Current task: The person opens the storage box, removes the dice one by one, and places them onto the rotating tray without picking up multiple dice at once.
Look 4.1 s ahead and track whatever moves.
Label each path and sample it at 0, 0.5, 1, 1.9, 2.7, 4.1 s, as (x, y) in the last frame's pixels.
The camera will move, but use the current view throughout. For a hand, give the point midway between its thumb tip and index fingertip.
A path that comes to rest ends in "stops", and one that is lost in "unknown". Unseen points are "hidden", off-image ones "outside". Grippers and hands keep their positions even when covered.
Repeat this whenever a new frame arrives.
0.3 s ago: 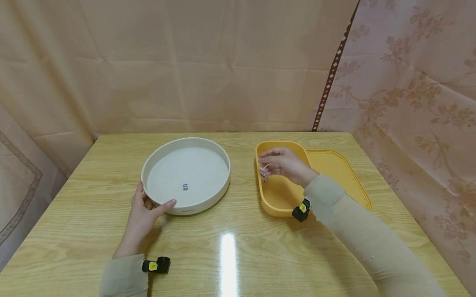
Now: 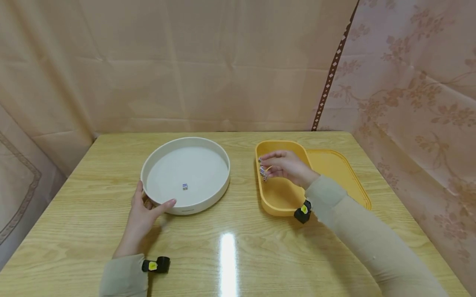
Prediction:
right hand: (262, 161) (265, 171) (264, 177) (264, 182) stops

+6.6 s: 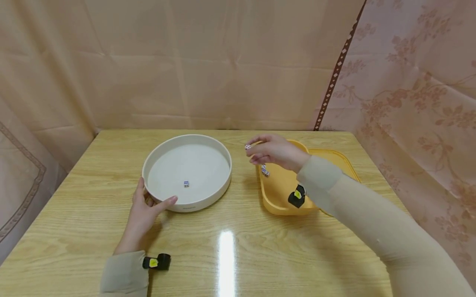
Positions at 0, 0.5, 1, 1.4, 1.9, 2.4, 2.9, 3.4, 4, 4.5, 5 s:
small white die with blue pips: (248, 147) (233, 144) (223, 143) (217, 143) (210, 146) (202, 153) (198, 158) (197, 161) (196, 164) stops
right hand: (247, 149) (232, 147) (223, 145) (216, 145) (209, 148) (202, 155) (198, 160) (196, 163) stops

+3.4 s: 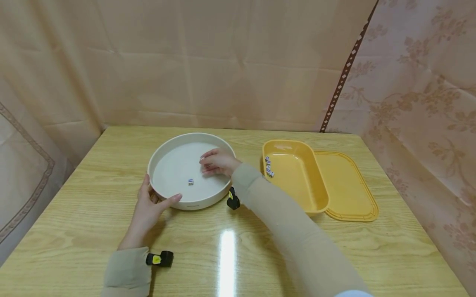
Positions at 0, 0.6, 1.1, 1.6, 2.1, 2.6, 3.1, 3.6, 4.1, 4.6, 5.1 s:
right hand: (201, 161) (199, 165) (200, 165) (200, 162) (197, 158) (205, 152) (228, 144) (250, 140) (266, 142) (270, 146) (269, 150)

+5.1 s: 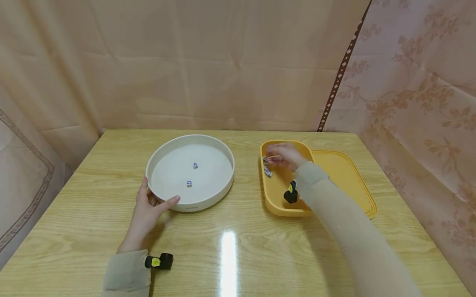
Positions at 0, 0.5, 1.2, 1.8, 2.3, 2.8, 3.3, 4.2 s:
right hand: (267, 150) (264, 154) (265, 156) (266, 156) (265, 157) (265, 159) (265, 160) (267, 151)

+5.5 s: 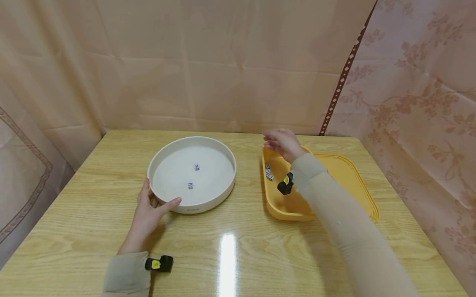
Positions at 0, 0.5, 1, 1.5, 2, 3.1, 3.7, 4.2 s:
small white die with blue pips: (266, 138) (256, 138) (245, 143) (235, 148) (227, 154) (208, 165) (206, 166) (203, 170)
right hand: (265, 133) (255, 133) (245, 138) (234, 144) (225, 149) (209, 169) (206, 170) (202, 173)

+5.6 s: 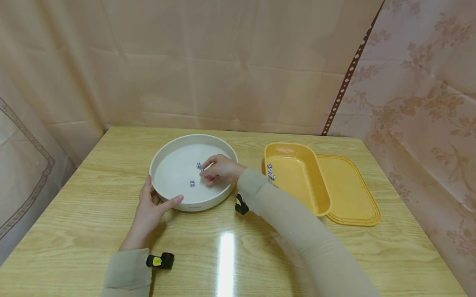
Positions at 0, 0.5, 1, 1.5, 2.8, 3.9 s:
right hand: (201, 174) (202, 174) (202, 174) (201, 171) (222, 149) (267, 144)

